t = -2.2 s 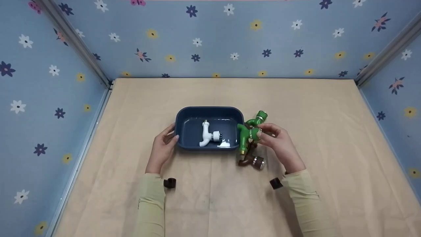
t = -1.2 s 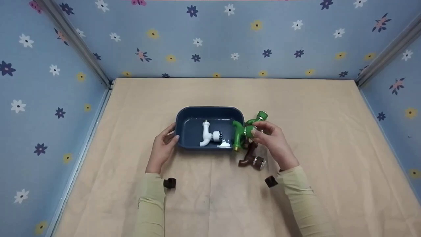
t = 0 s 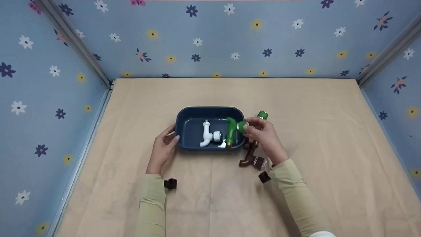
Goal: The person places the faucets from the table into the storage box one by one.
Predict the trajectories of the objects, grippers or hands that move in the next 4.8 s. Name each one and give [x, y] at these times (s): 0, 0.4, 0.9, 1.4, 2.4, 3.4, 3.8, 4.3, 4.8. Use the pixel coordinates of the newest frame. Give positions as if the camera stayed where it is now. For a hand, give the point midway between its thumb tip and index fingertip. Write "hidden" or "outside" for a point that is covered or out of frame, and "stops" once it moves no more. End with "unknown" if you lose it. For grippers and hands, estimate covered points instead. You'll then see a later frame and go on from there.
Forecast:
green faucet: [235, 128] [233, 127] [231, 128] [228, 129] [227, 129] [219, 132] stops
right hand: [240, 121] [238, 120] [235, 120] [231, 121] [228, 123] [220, 124] [217, 123] [217, 123] [219, 117]

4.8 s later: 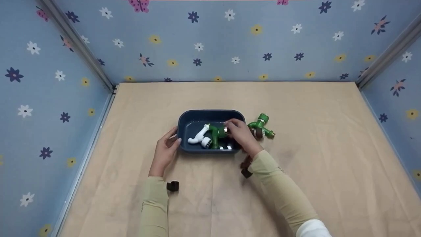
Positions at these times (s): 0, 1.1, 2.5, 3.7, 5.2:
right hand: [220, 120] [223, 117] [230, 114] [246, 116] [262, 129]

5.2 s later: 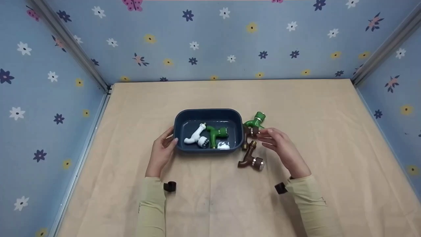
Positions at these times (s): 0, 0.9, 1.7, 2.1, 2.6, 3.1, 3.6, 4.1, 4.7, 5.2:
brown faucet: [250, 159] [250, 159] [250, 159] [250, 159] [251, 159] [251, 159] [253, 159] [254, 159] [258, 158] [264, 158]
right hand: [259, 128] [260, 138] [255, 146] [253, 149] [251, 155] [251, 157] [253, 156] [254, 155] [261, 152] [267, 154]

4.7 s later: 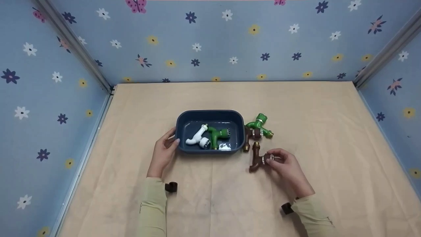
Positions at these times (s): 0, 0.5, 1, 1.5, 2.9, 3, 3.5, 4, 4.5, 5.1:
brown faucet: [259, 159] [265, 160] [266, 158] [263, 153] [250, 139] [249, 139] [242, 138] [237, 139] [235, 137] [229, 136]
right hand: [262, 154] [269, 155] [270, 154] [267, 148] [252, 134] [251, 134] [246, 133] [241, 133] [238, 131] [233, 131]

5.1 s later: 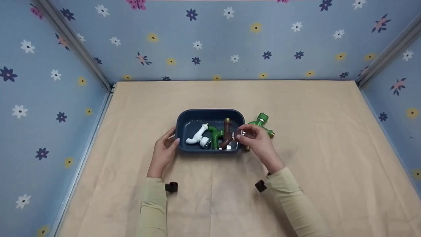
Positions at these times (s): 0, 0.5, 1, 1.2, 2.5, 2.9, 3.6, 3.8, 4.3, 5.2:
brown faucet: [230, 136] [227, 135] [225, 136] [224, 135] [216, 137] stops
right hand: [233, 130] [230, 130] [227, 131] [227, 131] [218, 131] [217, 130] [218, 131] [218, 129] [224, 123] [224, 122]

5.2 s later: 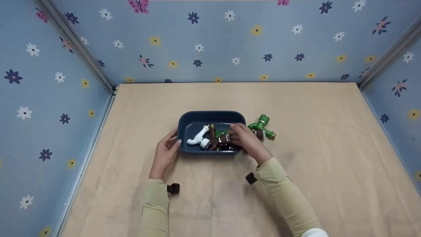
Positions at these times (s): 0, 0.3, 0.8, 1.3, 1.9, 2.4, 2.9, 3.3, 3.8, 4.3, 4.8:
right hand: [226, 123] [226, 123] [225, 124] [226, 123] [229, 123] [234, 124] [239, 125] [242, 126] [247, 125] [257, 123] [264, 122]

